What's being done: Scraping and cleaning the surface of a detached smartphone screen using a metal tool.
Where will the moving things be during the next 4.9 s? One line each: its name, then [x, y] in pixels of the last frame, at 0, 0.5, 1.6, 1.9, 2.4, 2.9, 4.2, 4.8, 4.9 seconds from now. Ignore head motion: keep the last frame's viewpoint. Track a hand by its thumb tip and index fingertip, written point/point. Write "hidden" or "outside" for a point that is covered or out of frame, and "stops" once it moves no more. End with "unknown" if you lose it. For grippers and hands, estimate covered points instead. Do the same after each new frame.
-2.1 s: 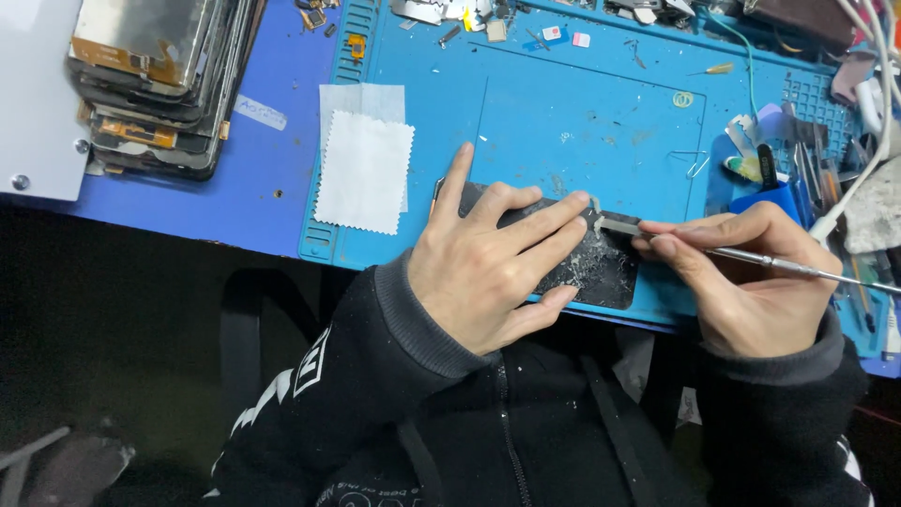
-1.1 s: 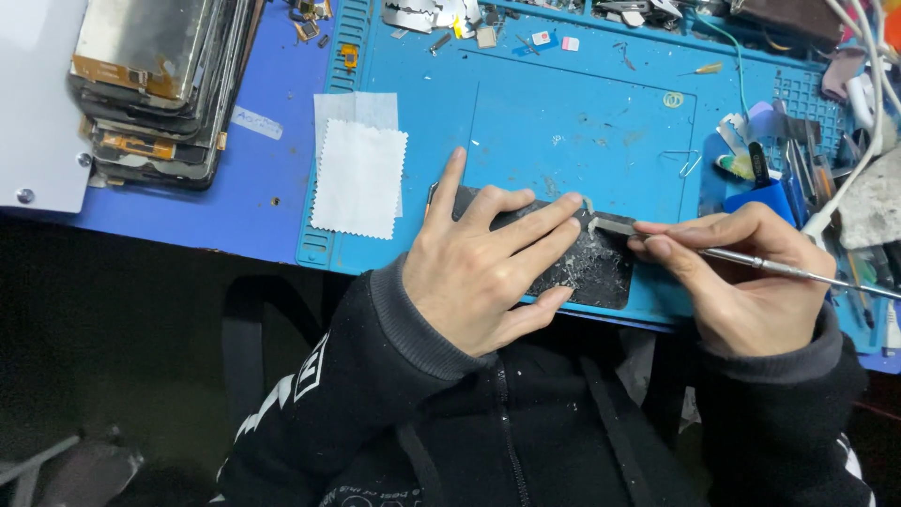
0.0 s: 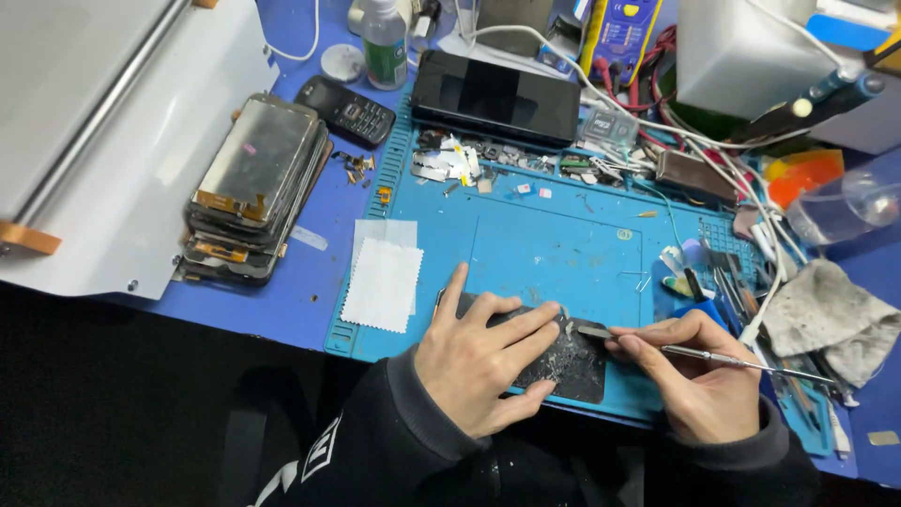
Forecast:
metal scraping tool: [704, 355] [699, 356] [692, 359] [699, 357] [697, 363] [690, 366] [683, 370] [692, 371] [690, 371]
right hand: [633, 342]/[641, 342] [627, 344]/[635, 344] [624, 341]/[649, 354] [632, 338]/[660, 354] [628, 345]/[652, 355] [619, 346]/[639, 350] [611, 353]/[625, 355] [617, 347]/[638, 356] [616, 347]/[634, 352]

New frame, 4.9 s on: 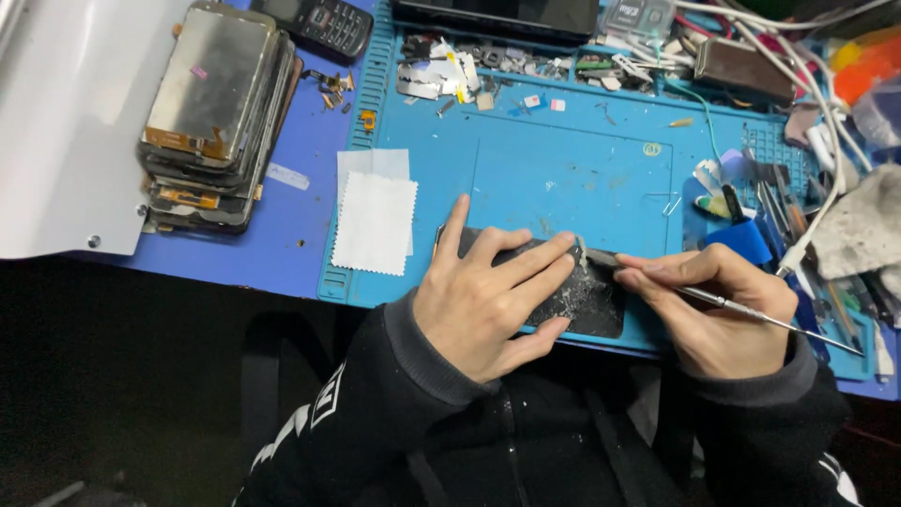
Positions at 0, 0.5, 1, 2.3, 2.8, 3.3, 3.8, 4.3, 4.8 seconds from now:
metal scraping tool: [721, 301] [727, 299] [718, 298] [722, 300] [720, 306] [714, 302] [715, 301] [730, 292] [741, 285]
right hand: [636, 278]/[657, 282] [648, 273]/[678, 286] [638, 275]/[664, 287] [638, 275]/[667, 284] [634, 287]/[652, 289] [633, 286]/[644, 281] [632, 284]/[646, 282] [646, 273]/[662, 277] [646, 264]/[669, 272]

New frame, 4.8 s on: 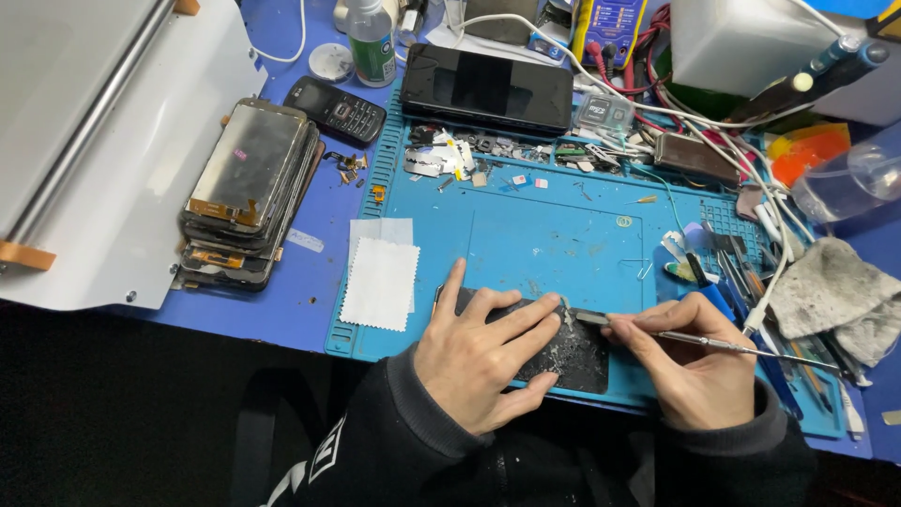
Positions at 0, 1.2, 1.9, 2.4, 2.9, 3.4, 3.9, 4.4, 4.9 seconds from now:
metal scraping tool: [707, 342] [698, 348] [698, 342] [687, 349] [688, 352] [684, 357] stops
right hand: [624, 325]/[644, 332] [621, 332]/[638, 334] [620, 324]/[650, 340] [616, 330]/[641, 343] [619, 333]/[643, 340] [613, 336]/[645, 354] [610, 341]/[639, 350] [613, 339]/[640, 350] [606, 338]/[636, 348]

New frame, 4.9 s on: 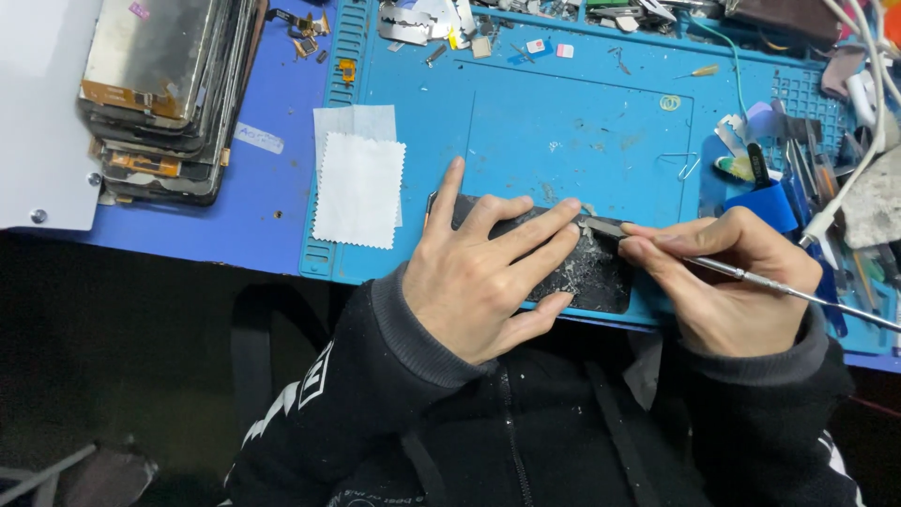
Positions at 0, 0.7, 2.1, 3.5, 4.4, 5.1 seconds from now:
right hand: [642, 243]/[680, 256] [647, 240]/[681, 262] [639, 249]/[658, 254] [640, 240]/[676, 262] [639, 246]/[676, 268] [639, 248]/[678, 271]

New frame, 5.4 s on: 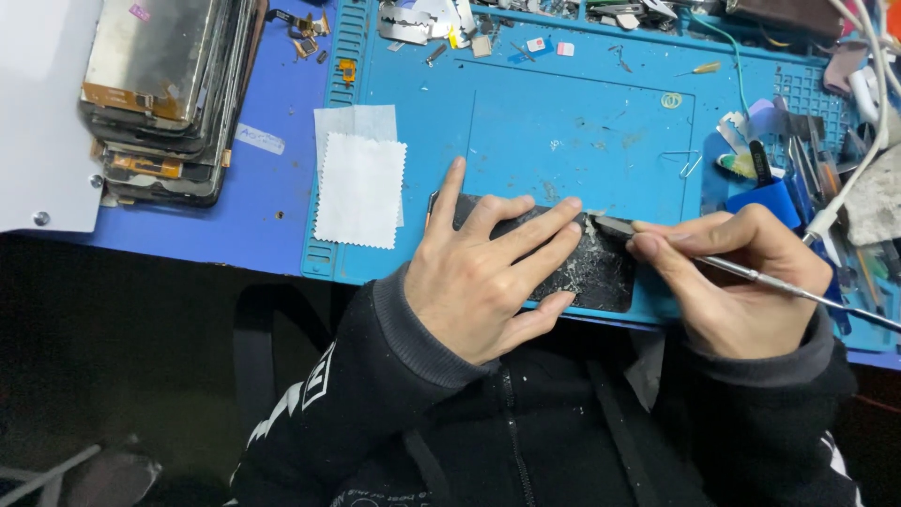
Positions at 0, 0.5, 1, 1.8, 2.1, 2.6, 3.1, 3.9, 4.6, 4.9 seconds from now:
metal scraping tool: [749, 275] [750, 271] [742, 269] [737, 276] [734, 278] [740, 274] [731, 275] [744, 269] stops
right hand: [652, 238]/[687, 260] [657, 237]/[692, 259] [642, 236]/[677, 258] [639, 239]/[676, 251] [634, 241]/[669, 257] [643, 239]/[680, 263] [635, 241]/[673, 258] [653, 236]/[685, 257] stops

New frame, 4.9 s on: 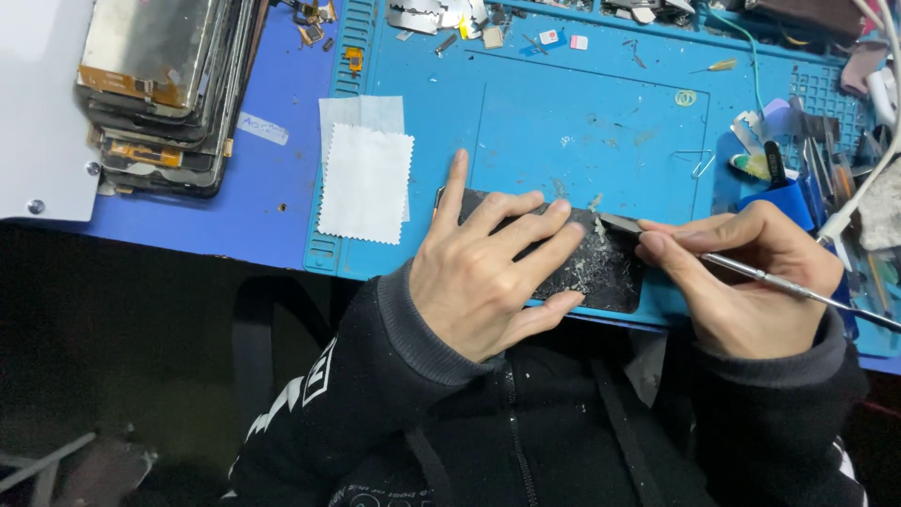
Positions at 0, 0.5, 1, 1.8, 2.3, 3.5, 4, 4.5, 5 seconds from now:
black smartphone screen: [542, 252] [547, 250] [547, 248] [549, 250] [548, 253] [564, 241] [582, 246] [603, 279] [547, 256]
metal scraping tool: [755, 273] [750, 270] [756, 271] [747, 271] [781, 255] [827, 254] outside [681, 279] [709, 321]
left hand: [571, 302]/[572, 225] [574, 299]/[564, 245] [574, 300]/[568, 243] [570, 287]/[567, 246] [563, 276]/[565, 245] [587, 230]/[602, 210] [624, 283]/[653, 261] [625, 338]/[699, 297] [573, 261]/[560, 229]
right hand: [659, 236]/[697, 256] [655, 236]/[689, 253] [667, 235]/[700, 254] [649, 236]/[684, 253] [716, 209]/[763, 221] [706, 217]/[732, 224] [797, 259]/[766, 235] [645, 296]/[629, 281] [690, 335]/[673, 353]

